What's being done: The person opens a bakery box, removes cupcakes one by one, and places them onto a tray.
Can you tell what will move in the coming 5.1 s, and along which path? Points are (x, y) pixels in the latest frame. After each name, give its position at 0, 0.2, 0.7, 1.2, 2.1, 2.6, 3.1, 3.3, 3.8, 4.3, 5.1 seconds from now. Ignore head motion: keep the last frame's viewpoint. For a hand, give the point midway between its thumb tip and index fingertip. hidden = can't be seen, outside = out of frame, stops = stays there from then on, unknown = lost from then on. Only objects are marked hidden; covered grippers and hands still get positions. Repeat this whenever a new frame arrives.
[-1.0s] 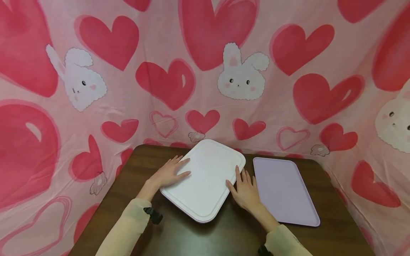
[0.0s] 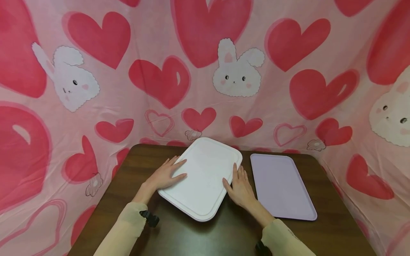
white rectangular box lid: (201, 178) (201, 179) (200, 178) (200, 177) (202, 177) (205, 177) (209, 177) (210, 178) (213, 177) stops
right hand: (230, 173) (229, 172) (229, 169) (227, 166) (228, 164) (231, 164) (233, 164) (235, 163) (237, 161) (243, 163) (244, 167)

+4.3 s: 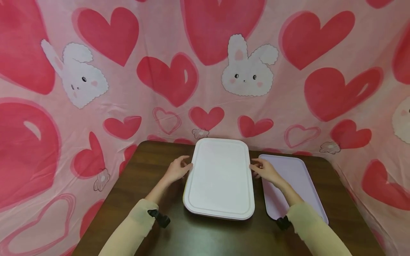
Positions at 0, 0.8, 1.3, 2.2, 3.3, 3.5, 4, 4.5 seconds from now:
white rectangular box lid: (220, 177) (220, 178) (217, 176) (212, 175) (196, 173) (191, 173) (179, 171) (167, 171)
left hand: (191, 161) (193, 166) (191, 165) (185, 165) (169, 164) (164, 165) (152, 164) (141, 164)
right hand: (251, 165) (252, 169) (251, 167) (245, 162) (226, 160) (221, 160) (207, 157) (196, 157)

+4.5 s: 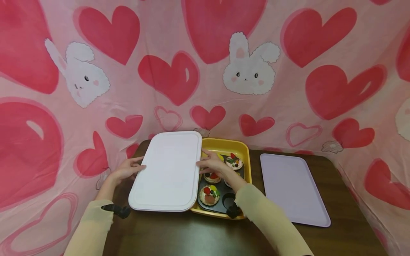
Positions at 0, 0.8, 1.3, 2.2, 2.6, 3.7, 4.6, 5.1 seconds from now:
white rectangular box lid: (168, 170) (158, 167) (157, 172) (157, 176) stops
left hand: (143, 163) (138, 163) (140, 171) (143, 175) (145, 175) (181, 179) (199, 192) (199, 192)
right hand: (197, 156) (174, 161) (170, 169) (175, 177) (181, 167) (222, 157) (232, 162) (232, 167)

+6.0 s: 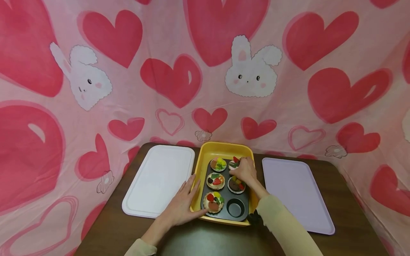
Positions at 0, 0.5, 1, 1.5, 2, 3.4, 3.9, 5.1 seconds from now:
white-frosted cupcake with fruit: (236, 164) (235, 160) (236, 158) (236, 158) (238, 158) (272, 162) (282, 164) (297, 166)
right hand: (234, 170) (235, 164) (236, 161) (236, 159) (238, 158) (273, 162) (283, 164) (300, 167)

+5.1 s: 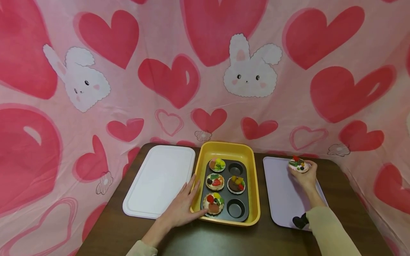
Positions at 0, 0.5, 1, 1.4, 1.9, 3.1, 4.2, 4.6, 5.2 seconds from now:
right hand: (301, 167) (302, 168) (302, 166) (301, 165) (282, 169) (231, 184) (233, 188) (234, 189) (234, 183)

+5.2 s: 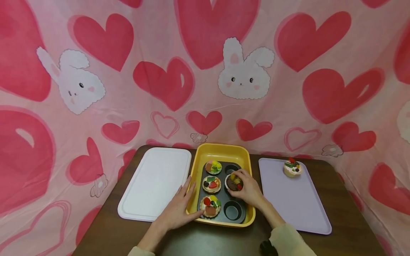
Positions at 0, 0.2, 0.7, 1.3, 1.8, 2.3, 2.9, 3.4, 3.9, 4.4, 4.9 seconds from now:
chocolate cupcake with fruit: (234, 183) (235, 181) (240, 177) (244, 176) (249, 173) (256, 173) (266, 171) (273, 170) (275, 168) (272, 166) (271, 166)
right hand: (229, 184) (230, 183) (234, 178) (241, 176) (248, 175) (257, 174) (266, 173) (274, 171) (275, 167) stops

